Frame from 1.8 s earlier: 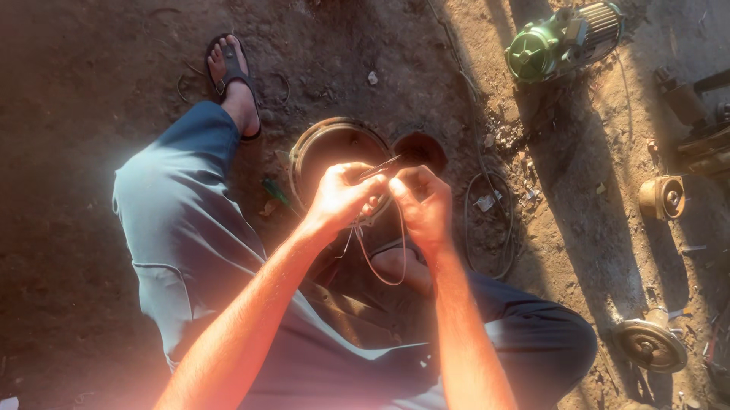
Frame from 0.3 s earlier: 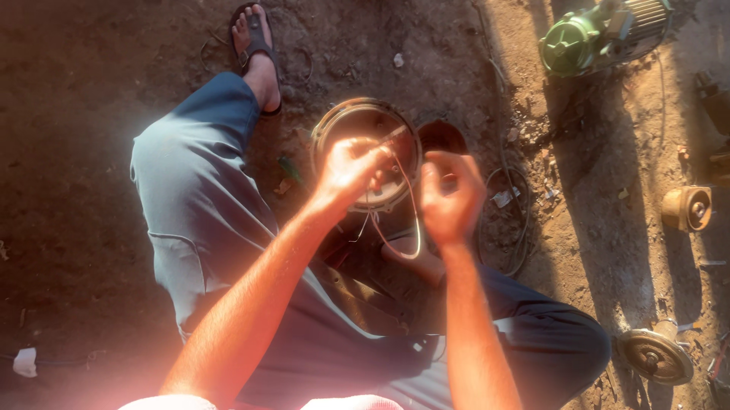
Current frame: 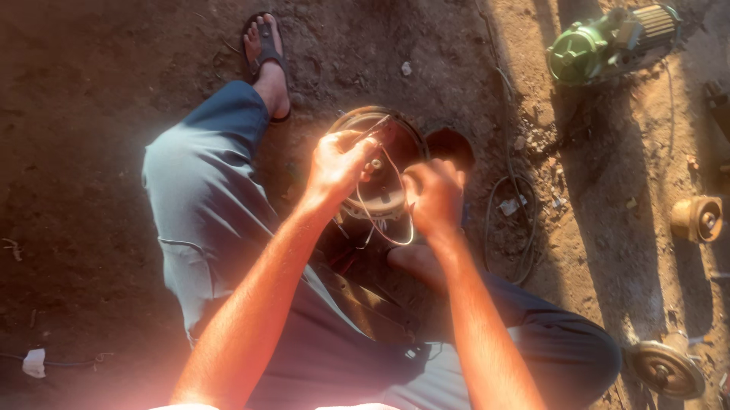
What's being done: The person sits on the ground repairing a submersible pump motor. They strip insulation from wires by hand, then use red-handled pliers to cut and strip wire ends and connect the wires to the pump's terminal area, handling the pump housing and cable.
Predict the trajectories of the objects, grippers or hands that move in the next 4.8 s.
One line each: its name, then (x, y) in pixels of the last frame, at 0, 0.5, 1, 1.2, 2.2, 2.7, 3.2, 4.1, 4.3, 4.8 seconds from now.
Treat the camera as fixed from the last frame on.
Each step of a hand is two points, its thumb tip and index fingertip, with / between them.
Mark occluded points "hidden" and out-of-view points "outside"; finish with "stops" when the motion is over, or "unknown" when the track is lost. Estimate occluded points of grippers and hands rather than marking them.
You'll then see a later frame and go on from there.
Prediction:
brown terminal plate with wire loop: (376, 129) (377, 129) (405, 156) (414, 168) hidden hidden (431, 188) (430, 183) (432, 185) (439, 194)
left hand: (376, 139)/(379, 142) (374, 139)/(378, 148) (396, 168)/(402, 172) (405, 177)/(410, 180) (417, 164)/(427, 167) (427, 188)/(437, 184) (425, 199)/(427, 192) (417, 196)/(421, 191) (420, 199)/(424, 193) (430, 211)/(435, 207)
right hand: (403, 177)/(406, 175) (384, 190)/(389, 185) (431, 179)/(434, 169) (418, 189)/(421, 177) unknown

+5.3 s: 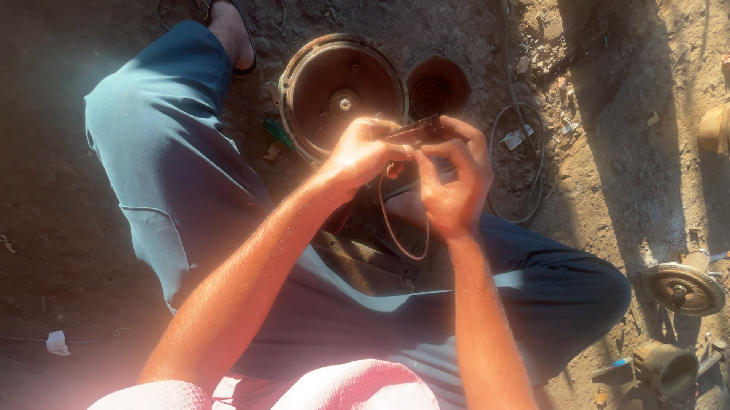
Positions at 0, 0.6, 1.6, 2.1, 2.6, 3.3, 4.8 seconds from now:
brown terminal plate with wire loop: (415, 130) (414, 129) (413, 127) (413, 129) (419, 130) (419, 123) (413, 115)
left hand: (409, 151)/(412, 149) (409, 149)/(411, 145) (406, 147)/(411, 144) (404, 147)/(408, 146) (411, 146)/(407, 133) (407, 141)/(409, 132) (394, 126)/(400, 118)
right hand: (418, 155)/(425, 146) (417, 152)/(423, 143) (417, 152)/(422, 139) (416, 152)/(423, 147) (414, 150)/(426, 147) (427, 144)/(436, 146) (428, 128)/(427, 139)

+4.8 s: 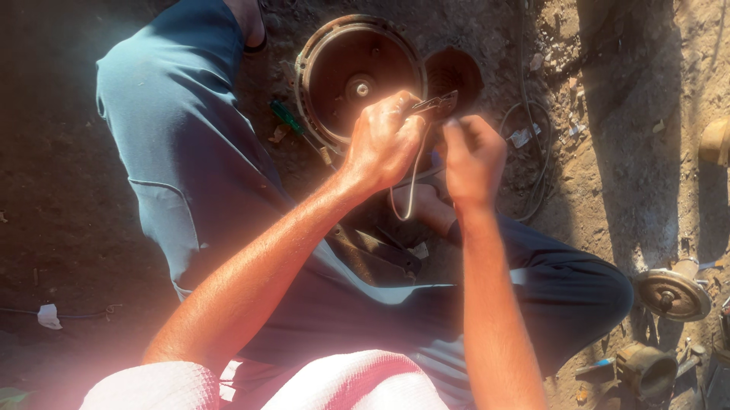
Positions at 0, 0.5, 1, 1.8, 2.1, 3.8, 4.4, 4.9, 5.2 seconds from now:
brown terminal plate with wire loop: (433, 105) (436, 107) (439, 106) (438, 108) (441, 107) hidden (448, 104) (454, 101) (456, 102)
left hand: (415, 115)/(419, 107) (418, 118)/(421, 115) (419, 118)/(428, 118) (421, 120)/(428, 113) (423, 121)/(429, 111) (437, 106)/(436, 100) (431, 116)/(432, 104) (437, 120)/(438, 100) (438, 121)/(443, 102)

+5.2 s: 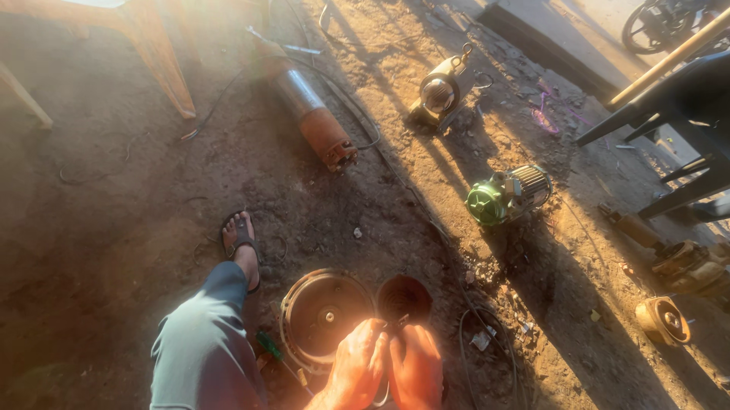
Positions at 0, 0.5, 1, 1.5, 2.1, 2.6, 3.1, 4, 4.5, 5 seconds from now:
brown terminal plate with wire loop: (396, 325) (403, 325) (398, 323) (401, 326) hidden hidden (423, 280) (421, 267) (401, 237) (405, 246)

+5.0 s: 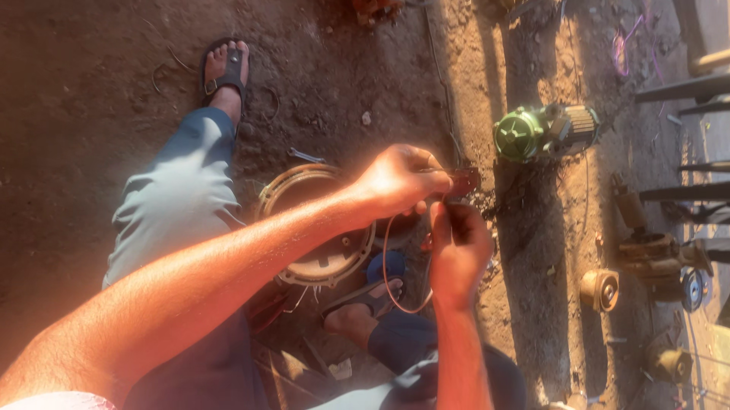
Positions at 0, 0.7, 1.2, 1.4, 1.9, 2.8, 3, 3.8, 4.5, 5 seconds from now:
brown terminal plate with wire loop: (456, 184) (455, 191) (404, 159) (398, 157) (403, 196) (447, 227) (448, 247) (453, 263) (455, 255) (461, 251)
red-handled pliers: (269, 312) (269, 312) (269, 312) hidden hidden (550, 375) outside (485, 375) (427, 353) (430, 351)
left hand: (446, 181)/(440, 188) (448, 184)/(445, 195) (397, 161)/(399, 160) (380, 168)/(379, 167) (380, 205)/(385, 205) (431, 231)/(435, 227) (433, 251)/(436, 249) (442, 266)/(443, 264) (442, 259)/(448, 247) (442, 256)/(446, 244)
right hand: (439, 210)/(438, 209) (455, 215)/(456, 214) (323, 293)/(331, 298) (314, 303)/(324, 304) (315, 277)/(325, 275) (508, 380)/(506, 369) outside (468, 385)/(446, 368) (430, 373)/(399, 350) (436, 373)/(417, 388)

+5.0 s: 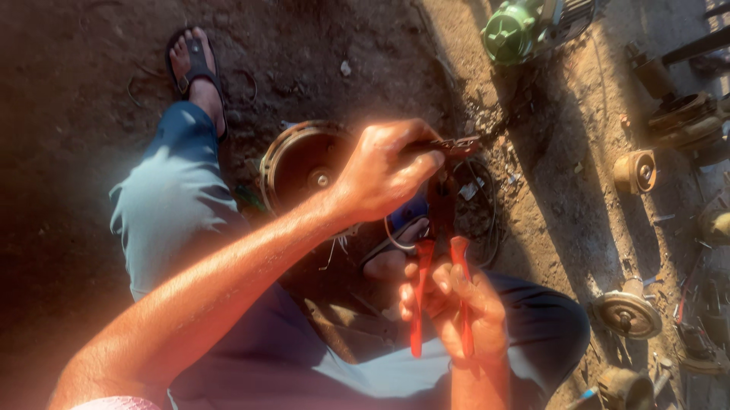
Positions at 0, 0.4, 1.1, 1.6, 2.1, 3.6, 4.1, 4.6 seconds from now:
brown terminal plate with wire loop: (454, 147) (456, 143) (443, 139) (450, 141) (451, 139) (442, 136) (434, 126) (426, 117)
red-handled pliers: (440, 243) (445, 245) (437, 232) (435, 231) (437, 232) (430, 227) hidden hidden
left hand: (436, 157)/(438, 146) (433, 155)/(438, 144) (427, 148)/(423, 142) (430, 152)/(431, 139) (433, 150)/(432, 137) (426, 151)/(427, 133) unknown
right hand: (462, 271)/(448, 289) (473, 268)/(451, 283) (435, 258)/(420, 244) (441, 257)/(423, 238) (464, 257)/(427, 262) (449, 249)/(420, 239) unknown

